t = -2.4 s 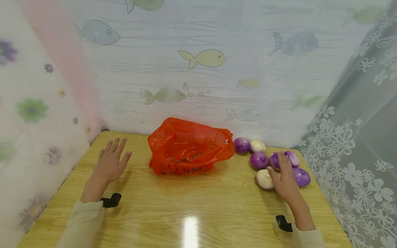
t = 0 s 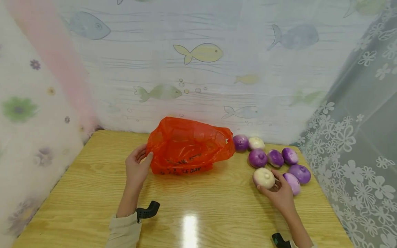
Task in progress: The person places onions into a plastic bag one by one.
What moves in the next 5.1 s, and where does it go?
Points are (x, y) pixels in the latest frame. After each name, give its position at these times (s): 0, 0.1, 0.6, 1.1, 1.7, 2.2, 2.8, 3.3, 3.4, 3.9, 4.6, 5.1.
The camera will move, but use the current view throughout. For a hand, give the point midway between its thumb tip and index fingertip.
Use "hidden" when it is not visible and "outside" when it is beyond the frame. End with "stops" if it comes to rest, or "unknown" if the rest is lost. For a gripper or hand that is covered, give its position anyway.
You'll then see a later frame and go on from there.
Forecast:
white onion: (264, 178) (264, 178) (252, 181) (242, 182) (220, 171) (201, 156) (191, 143) (186, 137) (185, 137) (183, 137) (179, 138) (177, 142)
right hand: (263, 177) (263, 177) (253, 182) (242, 183) (220, 172) (200, 156) (190, 143) (186, 137) (185, 136) (183, 136) (178, 137) (176, 141)

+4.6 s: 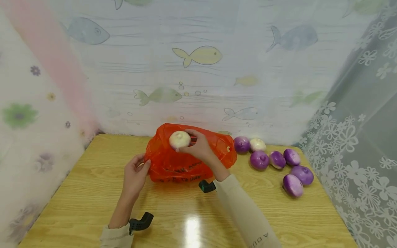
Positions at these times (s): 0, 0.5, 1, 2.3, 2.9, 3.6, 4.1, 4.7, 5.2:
white onion: (180, 141) (177, 144) (177, 149) (177, 154) stops
right hand: (178, 140) (177, 144) (175, 147) (178, 148) (195, 149) (245, 158) (270, 167) (298, 178) (293, 184)

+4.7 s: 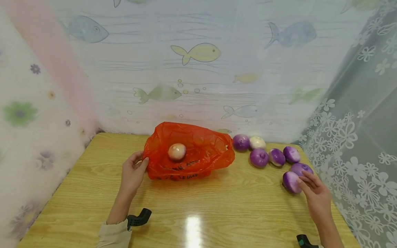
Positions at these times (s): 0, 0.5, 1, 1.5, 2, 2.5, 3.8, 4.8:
pale purple onion: (292, 183) (291, 182) (291, 181) (289, 181) (289, 182) (288, 180) (236, 183) (208, 154)
right hand: (297, 175) (293, 182) (292, 180) (288, 182) (288, 183) (286, 182) (236, 187) (207, 156)

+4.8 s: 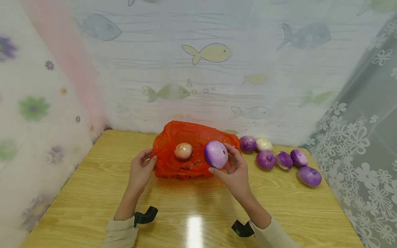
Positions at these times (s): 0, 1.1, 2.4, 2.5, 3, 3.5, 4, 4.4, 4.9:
pale purple onion: (216, 154) (195, 138) (195, 144) stops
right hand: (214, 157) (194, 138) (195, 143) (195, 143) (196, 142) (194, 147) (222, 133) (249, 128) (261, 142)

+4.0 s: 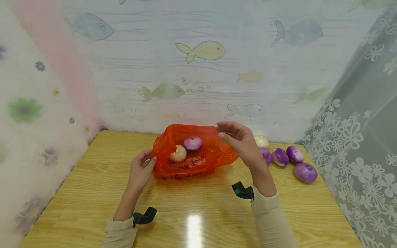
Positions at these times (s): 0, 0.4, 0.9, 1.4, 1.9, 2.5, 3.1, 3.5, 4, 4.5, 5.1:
dark purple onion: (266, 156) (266, 156) (266, 156) (266, 156) (262, 158) (261, 158) (262, 159) (262, 160) (259, 161) (256, 163) (245, 163)
right hand: (217, 131) (244, 126) (257, 140) (266, 149) (261, 153) (260, 155) (260, 157) (259, 159) (258, 160) (254, 163) (241, 164)

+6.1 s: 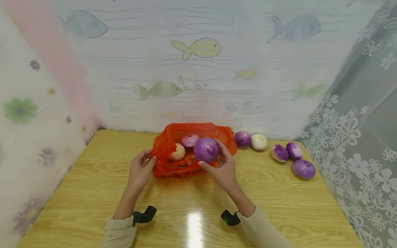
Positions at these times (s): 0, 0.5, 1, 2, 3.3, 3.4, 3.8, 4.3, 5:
dark purple onion: (206, 149) (197, 143) (188, 143) (188, 149) (187, 153) stops
right hand: (205, 150) (196, 143) (186, 142) (187, 149) (186, 153) (187, 153) (191, 148) (209, 139) (237, 137)

